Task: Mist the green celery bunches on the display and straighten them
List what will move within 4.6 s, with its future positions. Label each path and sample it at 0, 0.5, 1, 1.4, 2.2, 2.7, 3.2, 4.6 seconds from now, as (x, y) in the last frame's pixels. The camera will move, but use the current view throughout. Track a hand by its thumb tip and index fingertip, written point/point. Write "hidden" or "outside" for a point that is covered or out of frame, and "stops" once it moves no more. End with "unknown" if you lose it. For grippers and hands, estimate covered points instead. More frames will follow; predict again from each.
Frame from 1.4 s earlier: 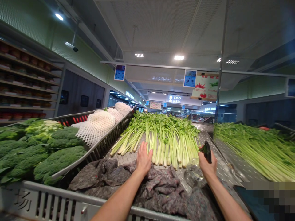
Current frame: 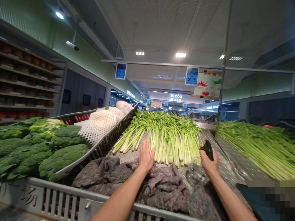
right hand: (201, 150)/(201, 146) (200, 151)/(200, 146) (201, 151)/(200, 145) (199, 152)/(202, 142) stops

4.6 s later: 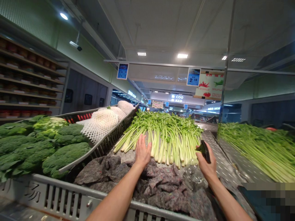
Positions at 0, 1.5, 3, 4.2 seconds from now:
clear spray bottle with black trigger: (198, 168) (176, 155) stops
left hand: (149, 143)/(146, 136) (138, 142)/(135, 136) (141, 146)/(135, 137) (132, 138)/(130, 135)
right hand: (198, 152)/(203, 142) (176, 143)/(183, 134) (176, 146)/(177, 136) (177, 144)/(178, 133)

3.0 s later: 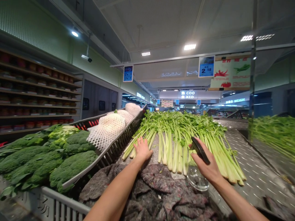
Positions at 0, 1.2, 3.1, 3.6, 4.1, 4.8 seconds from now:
clear spray bottle with black trigger: (199, 168) (198, 165) (212, 156) (219, 154) (239, 158) (237, 159)
green celery bunch: (173, 142) (173, 142) (173, 142) (173, 142) (173, 142) (196, 140)
green celery bunch: hidden (159, 139) (165, 138) (165, 137) (168, 137) (168, 137)
left hand: (151, 150)/(145, 140) (141, 141)/(139, 139) (163, 137)/(159, 136) (169, 139)/(169, 130) (195, 153)/(183, 136) (195, 144)/(188, 137)
right hand: (194, 153)/(194, 139) (195, 151)/(195, 136) (212, 142)/(217, 129) (220, 138)/(229, 127) (238, 141)/(248, 131) (238, 142)/(247, 132)

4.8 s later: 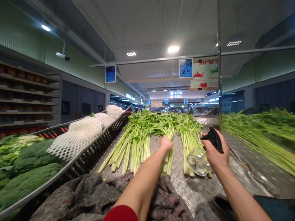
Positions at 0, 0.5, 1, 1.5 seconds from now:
green celery bunch: (168, 140) (165, 146) (163, 129) hidden
left hand: (173, 143)/(168, 137) (178, 151)/(164, 143) (173, 129)/(172, 127) unknown

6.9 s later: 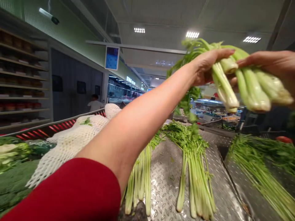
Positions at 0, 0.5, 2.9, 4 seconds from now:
green celery bunch: (214, 63) hidden (169, 155) (169, 155)

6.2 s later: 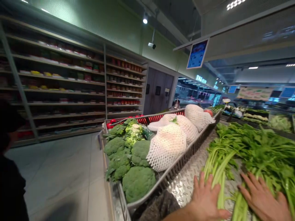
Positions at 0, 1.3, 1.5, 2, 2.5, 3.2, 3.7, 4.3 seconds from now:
green celery bunch: (220, 163) (244, 154) (236, 160) (217, 170) stops
left hand: outside/(219, 185) (238, 164)/(244, 153) (222, 159)/(221, 151) outside outside outside outside unknown

